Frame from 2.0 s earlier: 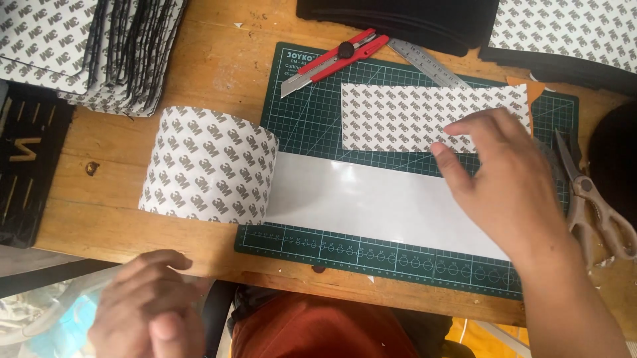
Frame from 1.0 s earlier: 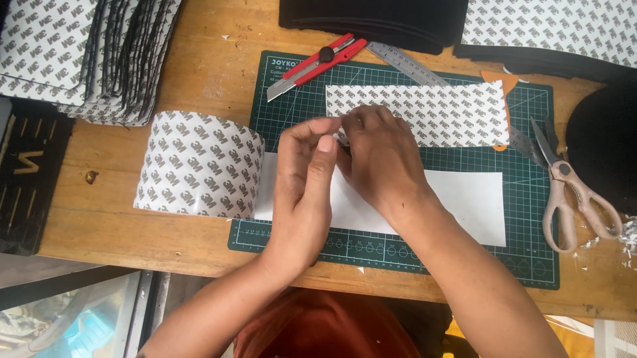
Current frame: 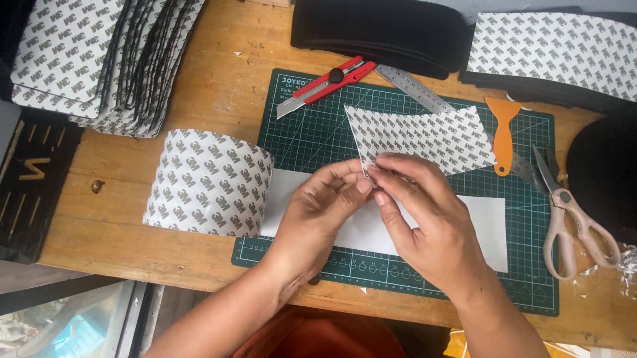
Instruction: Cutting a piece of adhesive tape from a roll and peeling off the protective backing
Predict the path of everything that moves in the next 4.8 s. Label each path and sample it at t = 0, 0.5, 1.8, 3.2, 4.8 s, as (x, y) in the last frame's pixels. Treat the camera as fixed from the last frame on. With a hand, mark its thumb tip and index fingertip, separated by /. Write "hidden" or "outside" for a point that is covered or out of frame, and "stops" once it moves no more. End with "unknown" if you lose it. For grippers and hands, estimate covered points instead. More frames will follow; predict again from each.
3M-printed adhesive tape piece: (420, 137) (416, 124) (401, 128) (389, 133) (378, 128)
left hand: (365, 188)/(368, 164) (365, 188)/(371, 167) (376, 196)/(374, 184) (377, 193)/(381, 192) (371, 192)/(370, 181)
right hand: (378, 195)/(372, 169) (385, 192)/(376, 171) (388, 195)/(388, 182) (388, 197)/(390, 185) (388, 197)/(387, 187)

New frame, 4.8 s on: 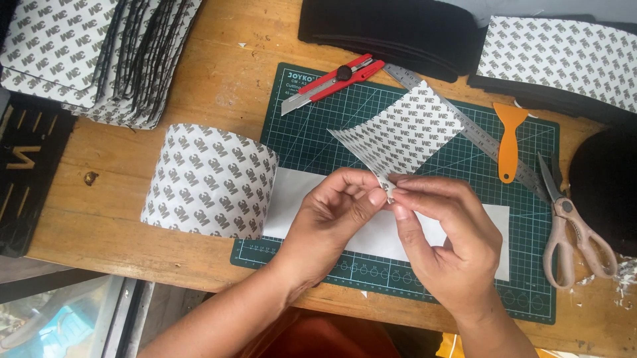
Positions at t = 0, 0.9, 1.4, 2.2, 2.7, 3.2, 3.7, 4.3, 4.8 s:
3M-printed adhesive tape piece: (400, 137) (457, 210) (444, 150) (410, 142) (409, 143) (405, 141) (407, 146) (419, 150) (423, 148)
left hand: (380, 198)/(379, 187) (338, 161)/(370, 160) (333, 166)/(315, 126) (387, 217)/(389, 166) (388, 218)/(391, 166) (380, 207)/(378, 158) (378, 207)/(381, 159) (373, 209)/(383, 160) (384, 214)/(365, 151)
right hand: (398, 205)/(398, 195) (566, 253)/(560, 245) (599, 145)/(621, 108) (402, 194)/(401, 178) (409, 193)/(402, 176) (403, 203)/(400, 193) (399, 203)/(395, 190) (395, 201)/(396, 184) (399, 196)/(403, 183)

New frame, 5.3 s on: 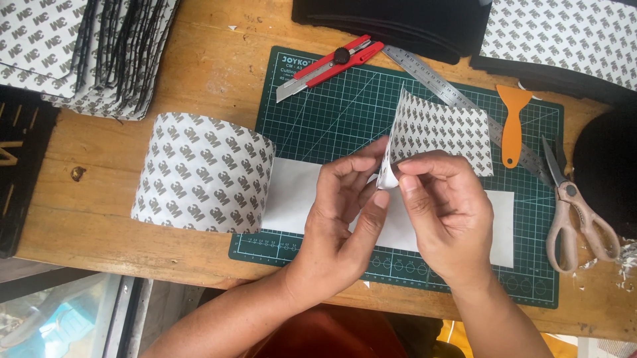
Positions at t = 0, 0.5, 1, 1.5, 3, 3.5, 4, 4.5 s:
3M-printed adhesive tape piece: (430, 132) (432, 134) (437, 132) (430, 129) (427, 80) (456, 92) (402, 80) (351, 85)
white backing paper sheet: hidden hidden hidden (396, 163) hidden hidden (633, 161) (508, 145)
left hand: (382, 201)/(374, 169) (381, 199)/(378, 173) (382, 201)/(379, 176) (370, 189)/(373, 171) (296, 139)/(297, 137) (336, 134)/(331, 127) (318, 120)/(318, 121) (280, 139)/(279, 143)
right hand: (406, 181)/(407, 169) (399, 191)/(400, 167) (398, 181)/(403, 166) (411, 172)/(412, 157) unknown

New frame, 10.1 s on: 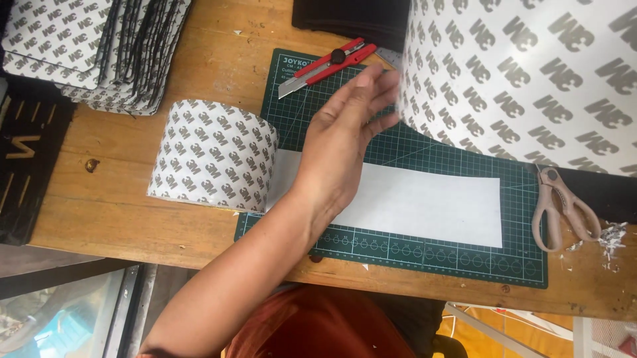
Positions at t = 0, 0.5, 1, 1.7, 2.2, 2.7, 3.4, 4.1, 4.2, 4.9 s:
3M-printed adhesive tape piece: hidden (491, 104) (471, 174) (421, 199) (400, 200) (396, 202) stops
left hand: (368, 81)/(383, 66) (362, 115)/(358, 108) (342, 187)/(336, 186) (314, 220)/(308, 218) (307, 217)/(301, 213) (313, 212)/(304, 210) (314, 211)/(307, 209) (311, 213)/(304, 211) stops

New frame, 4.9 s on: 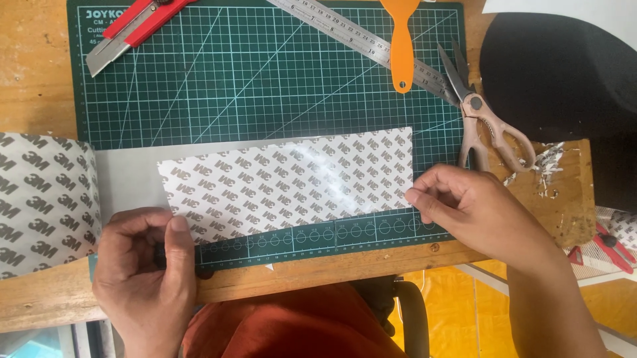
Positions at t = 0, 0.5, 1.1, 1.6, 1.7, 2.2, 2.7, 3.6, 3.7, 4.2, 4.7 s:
3M-printed adhesive tape piece: (291, 183) (290, 183) (290, 183) (291, 183) (291, 184) (292, 183) (291, 182) (293, 182) (293, 182) (301, 180) (308, 175)

